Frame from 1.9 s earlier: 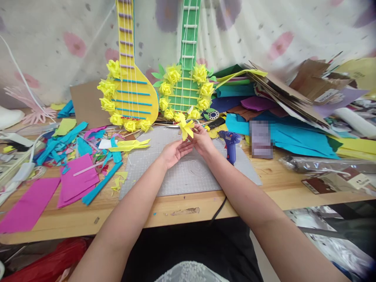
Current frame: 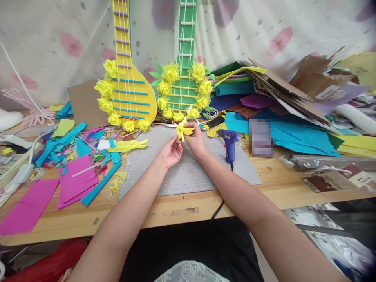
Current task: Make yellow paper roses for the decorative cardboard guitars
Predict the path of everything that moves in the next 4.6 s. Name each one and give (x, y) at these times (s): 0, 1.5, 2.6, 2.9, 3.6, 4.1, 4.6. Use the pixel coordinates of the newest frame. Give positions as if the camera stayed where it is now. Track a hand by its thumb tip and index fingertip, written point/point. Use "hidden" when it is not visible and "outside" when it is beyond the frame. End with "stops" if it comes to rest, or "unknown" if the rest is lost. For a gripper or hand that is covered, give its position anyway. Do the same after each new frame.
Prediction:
yellow paper flower cutout: (182, 130) (174, 128) (170, 128) (168, 129) (170, 130) (169, 130) (167, 134)
thin wooden stick: (186, 118) (176, 134) (176, 137) (175, 138) (176, 137) stops
left hand: (176, 136)/(179, 136) (171, 135)/(171, 130) (166, 131)/(166, 132) (164, 130)/(164, 133) (167, 133)/(165, 132) (167, 132)/(166, 132) (169, 137)/(165, 133)
right hand: (180, 132)/(186, 127) (180, 133)/(182, 136) (175, 140)/(180, 137) (173, 140)/(180, 144) (175, 138)/(178, 144) (176, 136)/(180, 140) (179, 134)/(180, 142)

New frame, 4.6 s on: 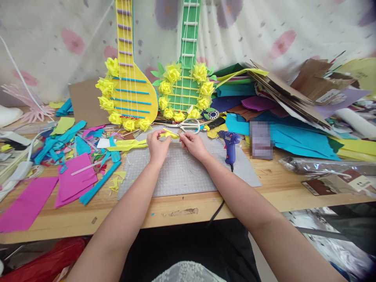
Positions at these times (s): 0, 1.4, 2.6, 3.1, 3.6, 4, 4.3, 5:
right hand: (179, 134)/(181, 142) (181, 137)/(184, 141) (180, 140)/(185, 146) (180, 140)/(185, 148) (180, 138)/(186, 147) (180, 138)/(185, 147) stops

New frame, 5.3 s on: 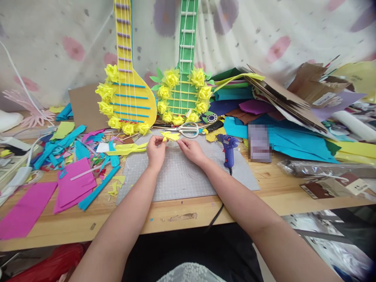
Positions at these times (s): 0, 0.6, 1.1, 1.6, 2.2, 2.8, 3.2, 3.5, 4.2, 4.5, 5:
yellow paper flower cutout: (169, 136) (171, 136) (170, 136) (170, 134) (168, 137) (168, 138) (164, 136) (157, 134) (177, 135) (176, 138) (172, 139)
thin wooden stick: (176, 140) (177, 140) (174, 143) (174, 141) (171, 144) (171, 144) (170, 144) (175, 132) (179, 130) (177, 132) (173, 133)
left hand: (166, 139)/(163, 140) (167, 140)/(164, 138) (167, 139)/(164, 137) (168, 139)/(163, 137) (166, 138)/(163, 137) (166, 136)/(163, 136) (163, 135)/(160, 135) (157, 134)/(154, 134) (173, 142)/(170, 139) (172, 143)/(174, 139) (166, 139)/(163, 137)
right hand: (177, 141)/(181, 149) (179, 140)/(181, 148) (174, 145)/(174, 150) (174, 143)/(176, 148) (171, 148)/(174, 151) (172, 147)/(175, 150) (171, 148)/(176, 150) (179, 139)/(179, 143) (181, 136)/(179, 137) (178, 138)/(176, 140) (176, 140)/(175, 141)

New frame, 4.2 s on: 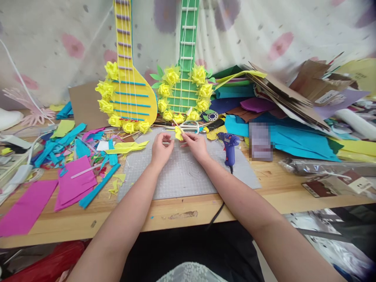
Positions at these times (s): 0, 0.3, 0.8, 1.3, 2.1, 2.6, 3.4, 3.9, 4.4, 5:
thin wooden stick: (180, 128) (177, 130) (174, 131) (178, 129) (179, 128) (178, 128) (178, 128) (187, 128) (186, 126) (190, 126)
left hand: (174, 141)/(171, 137) (172, 141)/(175, 137) (166, 138)/(164, 135) (172, 139)/(171, 138) (173, 139)/(173, 138) (174, 137)/(175, 136) (169, 137)/(169, 136) (166, 133)/(163, 133) (174, 136)/(169, 136) (176, 141)/(178, 139)

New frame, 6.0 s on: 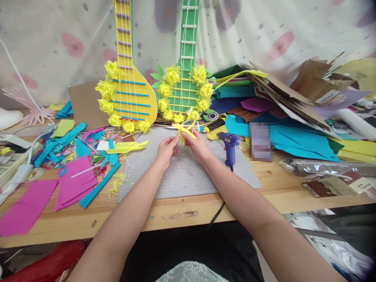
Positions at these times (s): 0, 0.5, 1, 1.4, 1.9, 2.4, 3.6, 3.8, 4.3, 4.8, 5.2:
yellow paper flower cutout: (182, 132) (178, 129) (175, 128) (175, 128) (177, 127) (177, 127) (185, 133) (184, 134) (184, 133) (172, 130) (173, 127)
thin wooden stick: (192, 127) (189, 130) (191, 128) (190, 129) (190, 130) (183, 137) (194, 130) (194, 130) (194, 128) (181, 131) (171, 135)
left hand: (181, 137)/(179, 140) (177, 138)/(178, 139) (176, 138)/(178, 137) (175, 138)/(178, 138) (174, 136)/(178, 136) (172, 136)/(174, 135) (176, 137)/(178, 135) (177, 136)/(179, 136) (178, 137)/(179, 137) (168, 134)/(165, 134) (169, 135)/(167, 131)
right hand: (182, 133)/(185, 133) (181, 139)/(181, 138) (182, 137)/(183, 138) (182, 137)/(183, 139) (183, 134)/(183, 136) (183, 137)/(180, 136) (183, 134)/(189, 136) (182, 135)/(187, 137) (182, 135)/(186, 137) (182, 134)/(184, 138) (178, 136)/(180, 140)

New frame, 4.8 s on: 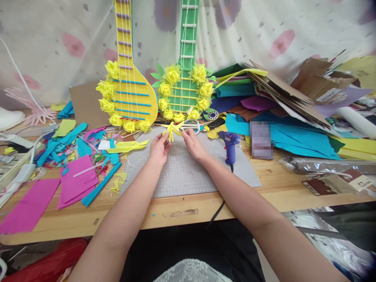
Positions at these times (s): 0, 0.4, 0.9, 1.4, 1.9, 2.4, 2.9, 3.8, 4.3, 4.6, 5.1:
yellow paper flower cutout: (173, 129) (174, 126) (176, 125) (169, 126) (168, 129) (172, 127) (173, 128) (169, 130) (170, 128) (179, 129) (182, 132)
thin wooden stick: (181, 130) (172, 134) (176, 134) (175, 135) (172, 138) (176, 137) (176, 139) (174, 138) (179, 137) (188, 116) (180, 144)
left hand: (168, 133)/(165, 133) (169, 135)/(167, 130) (171, 133)/(169, 131) (166, 132)/(164, 132) (164, 131)/(164, 133) (166, 133)/(166, 132) (168, 133)/(167, 133) (163, 130)/(163, 133) (166, 134)/(166, 131) (172, 138)/(172, 133) (173, 138)/(175, 135)
right hand: (182, 133)/(184, 138) (178, 135)/(180, 139) (179, 134)/(183, 141) (175, 138)/(178, 140) (173, 139)/(177, 145) (177, 141)/(178, 131) (179, 142)/(179, 130) (174, 139)/(179, 145) (182, 141)/(177, 135) (179, 138)/(178, 134) (181, 140)/(179, 139)

